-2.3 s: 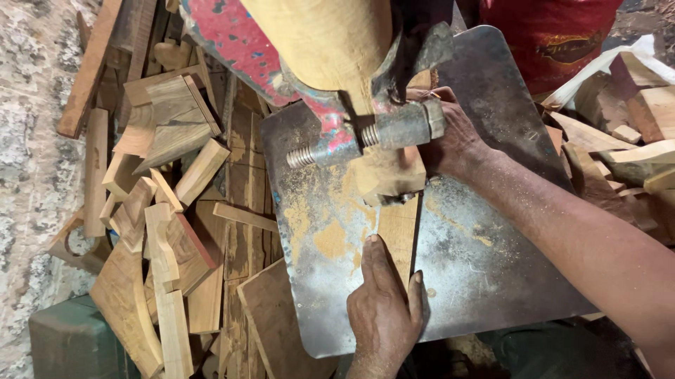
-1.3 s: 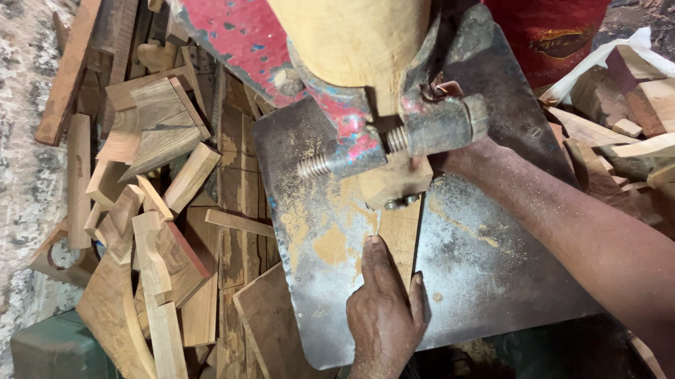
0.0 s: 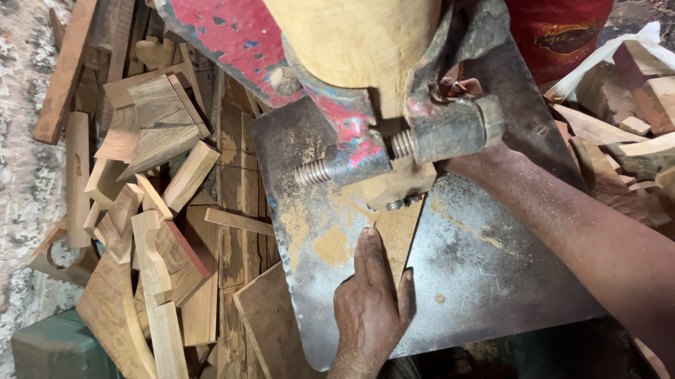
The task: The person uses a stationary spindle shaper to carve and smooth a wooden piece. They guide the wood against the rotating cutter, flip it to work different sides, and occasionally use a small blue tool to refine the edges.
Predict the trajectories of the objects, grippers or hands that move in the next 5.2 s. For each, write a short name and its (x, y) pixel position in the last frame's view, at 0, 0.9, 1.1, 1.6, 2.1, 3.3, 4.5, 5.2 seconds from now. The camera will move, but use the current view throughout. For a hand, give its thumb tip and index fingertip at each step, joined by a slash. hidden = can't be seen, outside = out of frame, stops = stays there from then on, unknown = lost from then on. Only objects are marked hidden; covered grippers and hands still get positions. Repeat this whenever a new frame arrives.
long curved wooden workpiece with notch: (399, 221) (399, 220) (399, 218) (398, 217) (396, 215) (414, 191) (430, 154) (432, 155)
left hand: (401, 273)/(364, 234) (397, 267)/(363, 226) (397, 265)/(363, 222) (390, 265)/(360, 219) (386, 262)/(361, 213) (380, 256)/(360, 209) (378, 252)/(357, 209) (377, 248)/(358, 208)
right hand: (422, 121)/(421, 114) (422, 119)/(424, 113) (423, 119)/(426, 113) (420, 131)/(427, 114) (421, 134)/(431, 116) (435, 125)/(438, 114) (447, 123)/(442, 113) (445, 120)/(445, 112)

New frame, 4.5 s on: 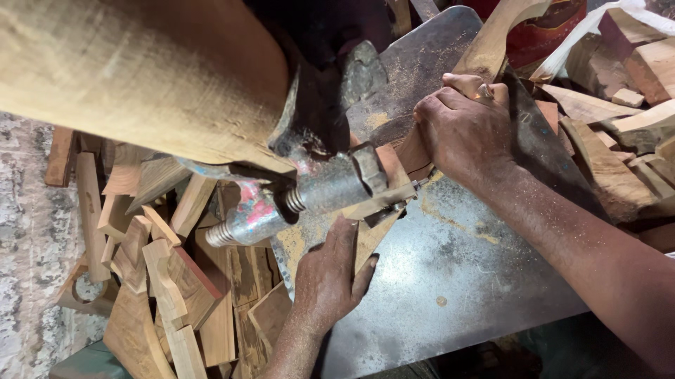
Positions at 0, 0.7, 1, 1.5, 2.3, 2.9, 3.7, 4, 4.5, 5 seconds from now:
long curved wooden workpiece with notch: (413, 156) (415, 156) (414, 153) (411, 135) (307, 224) (355, 262) (384, 325) (389, 323) (389, 315) (409, 274)
curved wooden offcut: hidden hidden hidden (497, 165) outside stops
left hand: (371, 260)/(346, 219) (370, 257)/(346, 218) (367, 256)/(345, 209) (359, 258)/(334, 214) (335, 341)/(291, 315) outside/(353, 365) outside outside outside outside
right hand: (427, 122)/(421, 112) (425, 119)/(423, 111) (427, 119)/(425, 112) (487, 157)/(473, 128) (655, 187)/outside outside/(451, 373) outside outside outside/(522, 375) (546, 371)/(548, 323)

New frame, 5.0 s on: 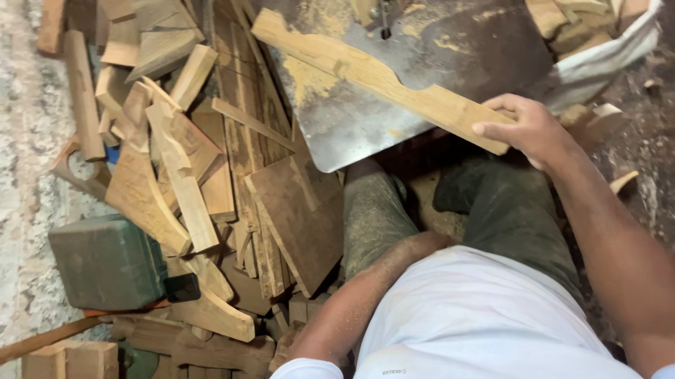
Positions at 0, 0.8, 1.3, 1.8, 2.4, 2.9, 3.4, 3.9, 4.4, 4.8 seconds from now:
long curved wooden workpiece with notch: (378, 82) (356, 92) (336, 101) (332, 95) stops
left hand: (455, 254)/(457, 251) (426, 205)/(423, 197) (355, 110)/(335, 92) (351, 105)/(331, 84) (350, 105)/(333, 84) (351, 104)/(332, 83) stops
right hand: (478, 131)/(481, 110) (461, 120)/(460, 72) (412, 58)/(417, 52) (399, 40)/(406, 37) (397, 38)/(406, 37) (397, 38)/(407, 39) (394, 36)/(403, 37) (397, 36)/(405, 35) (396, 34)/(405, 33) (397, 31)/(405, 28)

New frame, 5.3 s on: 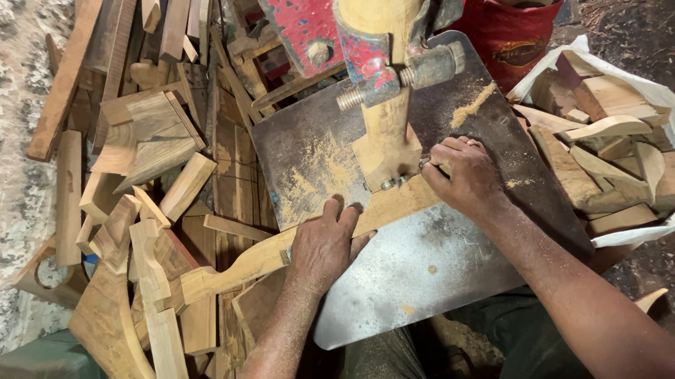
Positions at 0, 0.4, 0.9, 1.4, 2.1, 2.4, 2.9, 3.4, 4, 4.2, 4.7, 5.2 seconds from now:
left hand: (374, 238)/(354, 209) (374, 236)/(354, 208) (375, 236)/(355, 208) (375, 235)/(354, 207) (374, 234)/(352, 205) (372, 233)/(352, 204) (371, 232)/(350, 204) (369, 230)/(350, 203) (366, 229)/(346, 202) stops
right hand: (428, 165)/(436, 166) (427, 166)/(437, 164) (426, 161)/(434, 161) (426, 161)/(433, 157) (423, 161)/(431, 155) (424, 161)/(430, 153) (424, 161)/(428, 152) (421, 160)/(426, 149) (422, 160)/(427, 145) stops

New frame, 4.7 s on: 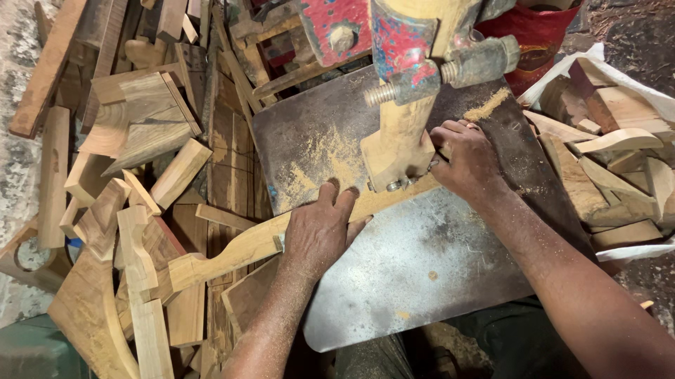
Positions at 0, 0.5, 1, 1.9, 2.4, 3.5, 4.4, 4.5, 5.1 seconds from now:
long curved wooden workpiece with notch: (344, 211) (344, 211) (344, 210) (349, 207) (349, 204) (318, 207) (371, 296) (371, 301) (421, 341)
squarish wooden offcut block: hidden hidden hidden hidden hidden (456, 139) (651, 184) (646, 197) (646, 197)
left hand: (369, 223)/(350, 193) (369, 224)/(351, 191) (369, 221)/(350, 190) (371, 217)/(351, 185) (373, 214)/(355, 182) (365, 194)/(342, 173) (448, 284)/(424, 265) (452, 289)/(430, 270) (495, 341)/(482, 332)
right hand: (434, 155)/(434, 142) (433, 155)/(434, 141) (423, 149)/(435, 145) (423, 143)/(432, 142) (421, 137)/(435, 142) (434, 124)/(447, 123) (617, 187)/(660, 162) (624, 195)/(668, 168) (536, 337)/(546, 306)

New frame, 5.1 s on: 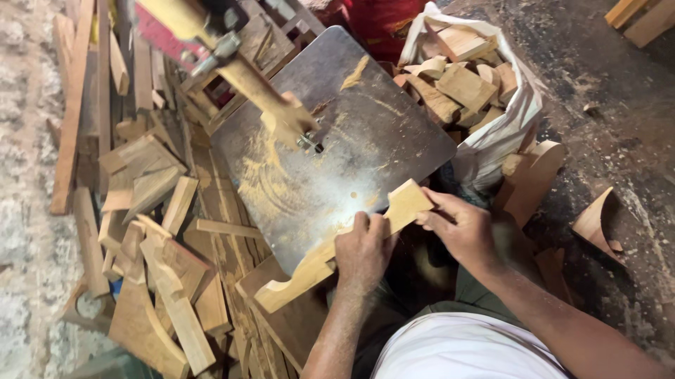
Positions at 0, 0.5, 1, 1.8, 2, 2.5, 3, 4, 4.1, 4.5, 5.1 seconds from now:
long curved wooden workpiece with notch: (340, 246) (379, 279) (381, 276) (484, 242) (483, 233) (505, 241) (480, 223) (469, 221) (462, 214) (452, 181) (363, 160)
pale notched wooden rail with curved cutout: (177, 302) (177, 302) (177, 302) (151, 295) (161, 309) (278, 248) (345, 212) stops
left hand: (398, 230)/(382, 225) (429, 258)/(421, 259) (420, 256)/(408, 248) (196, 322)/(171, 336) (208, 344)/(179, 355) (282, 276)/(266, 253) (398, 250)/(383, 217) (443, 288)/(437, 271) (442, 280)/(429, 261) (445, 287)/(430, 241) (292, 229)/(251, 200)
right hand: (421, 214)/(425, 190) (460, 233)/(455, 220) (429, 255)/(418, 241) (542, 201)/(509, 200) (529, 193)/(495, 193) (570, 207)/(536, 198) (558, 181)/(522, 176) (507, 216)/(509, 197) (474, 262)/(471, 218) (467, 240)/(463, 179) (392, 165)/(361, 150)

